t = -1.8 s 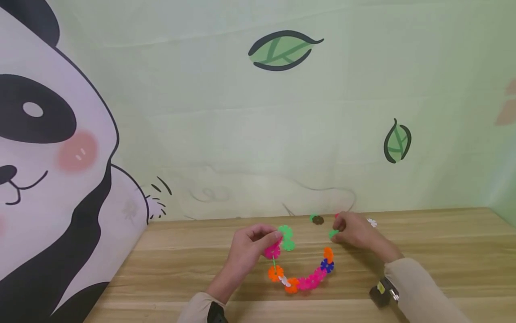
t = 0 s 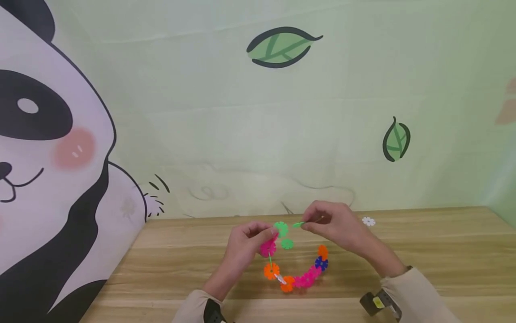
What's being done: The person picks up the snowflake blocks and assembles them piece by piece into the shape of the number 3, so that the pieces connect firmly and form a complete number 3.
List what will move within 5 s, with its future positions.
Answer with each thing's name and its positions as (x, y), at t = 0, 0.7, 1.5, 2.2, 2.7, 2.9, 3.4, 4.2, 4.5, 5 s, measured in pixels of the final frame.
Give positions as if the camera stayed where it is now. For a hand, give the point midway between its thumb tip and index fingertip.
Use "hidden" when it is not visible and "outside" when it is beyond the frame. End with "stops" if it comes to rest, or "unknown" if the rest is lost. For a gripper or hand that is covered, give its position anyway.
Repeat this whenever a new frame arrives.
multicolored snowflake block chain: (272, 271) (273, 272) (273, 274) (268, 269) (265, 249) (265, 245) (263, 244) (259, 243) (255, 242) (255, 243)
left hand: (272, 226) (273, 226) (272, 226) (270, 221) (267, 217) (266, 217) (265, 217) (263, 215) stops
right hand: (297, 222) (292, 224) (289, 225) (288, 224) (295, 214) (297, 214) (296, 214) (291, 218) (287, 219) (284, 219)

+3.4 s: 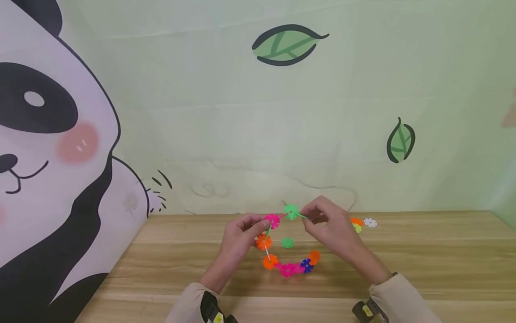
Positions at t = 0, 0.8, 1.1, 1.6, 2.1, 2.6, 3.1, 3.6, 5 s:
multicolored snowflake block chain: (264, 242) (260, 241) (257, 240) (256, 241) (257, 241) (257, 242) (257, 242) (261, 243) (265, 266)
green snowflake block: (302, 216) (300, 220) (297, 222) (295, 222) (296, 225) (296, 225) (297, 227) (297, 226) (289, 227)
right hand: (297, 213) (292, 217) (289, 218) (286, 217) (286, 220) (286, 221) (286, 221) (290, 215) (285, 222)

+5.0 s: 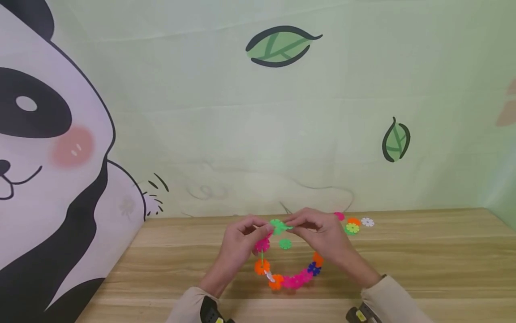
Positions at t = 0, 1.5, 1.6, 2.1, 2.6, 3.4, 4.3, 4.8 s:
multicolored snowflake block chain: (262, 267) (266, 254) (268, 248) (261, 239) (257, 241) (262, 247) stops
green snowflake block: (286, 228) (299, 215) (303, 212) (306, 210) (295, 203) (284, 220) (278, 226) (279, 226)
right hand: (282, 223) (290, 214) (293, 211) (297, 208) (289, 200) (279, 209) (272, 224) (273, 228)

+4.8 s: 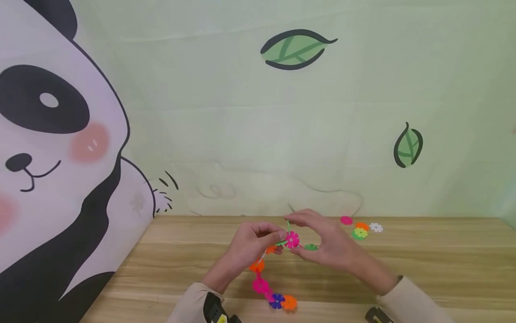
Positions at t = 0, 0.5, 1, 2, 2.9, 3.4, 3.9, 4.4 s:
multicolored snowflake block chain: (270, 250) (270, 251) (270, 251) (273, 255) (277, 260) stops
green snowflake block: (288, 228) (287, 230) (287, 229) (289, 232) (296, 239) stops
yellow snowflake block: (360, 232) (360, 232) (360, 232) (360, 231) (310, 215) (302, 224) (298, 228) (295, 232)
left hand: (282, 229) (282, 231) (281, 231) (285, 234) (291, 239) stops
right hand: (282, 229) (282, 231) (305, 204) (352, 225) (306, 208) (295, 213) (292, 220) (290, 223)

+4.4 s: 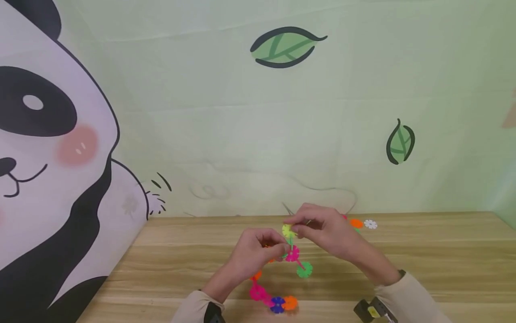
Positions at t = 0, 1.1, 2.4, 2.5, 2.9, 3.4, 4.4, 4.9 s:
multicolored snowflake block chain: (271, 261) (282, 263) (265, 268) stops
green snowflake block: (290, 242) (289, 243) (283, 247) stops
green snowflake block: hidden hidden hidden hidden (292, 240) (294, 218) (288, 225) (285, 227)
left hand: (284, 242) (278, 225) (271, 229) (271, 228) (273, 228) stops
right hand: (284, 223) (284, 221) (282, 235) (282, 236) (290, 231) (291, 211) (286, 217) (285, 218)

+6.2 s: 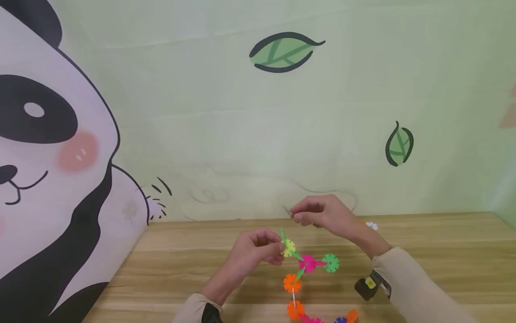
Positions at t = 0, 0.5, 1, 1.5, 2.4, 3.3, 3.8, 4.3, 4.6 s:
multicolored snowflake block chain: (293, 284) (291, 283) (291, 284) (292, 285) (293, 284) (291, 285) (295, 282) (306, 290) (305, 291)
brown snowflake block: (319, 221) (319, 221) (316, 223) (312, 227) (288, 215) (285, 223) (284, 223) (285, 233) (284, 233)
left hand: (280, 239) (278, 240) (279, 240) (280, 240) (282, 239) (281, 238) (281, 234) (277, 228) (277, 229)
right hand: (288, 212) (306, 207) (311, 220) (309, 221) (286, 208) (282, 217) (283, 215) (282, 224) (284, 221)

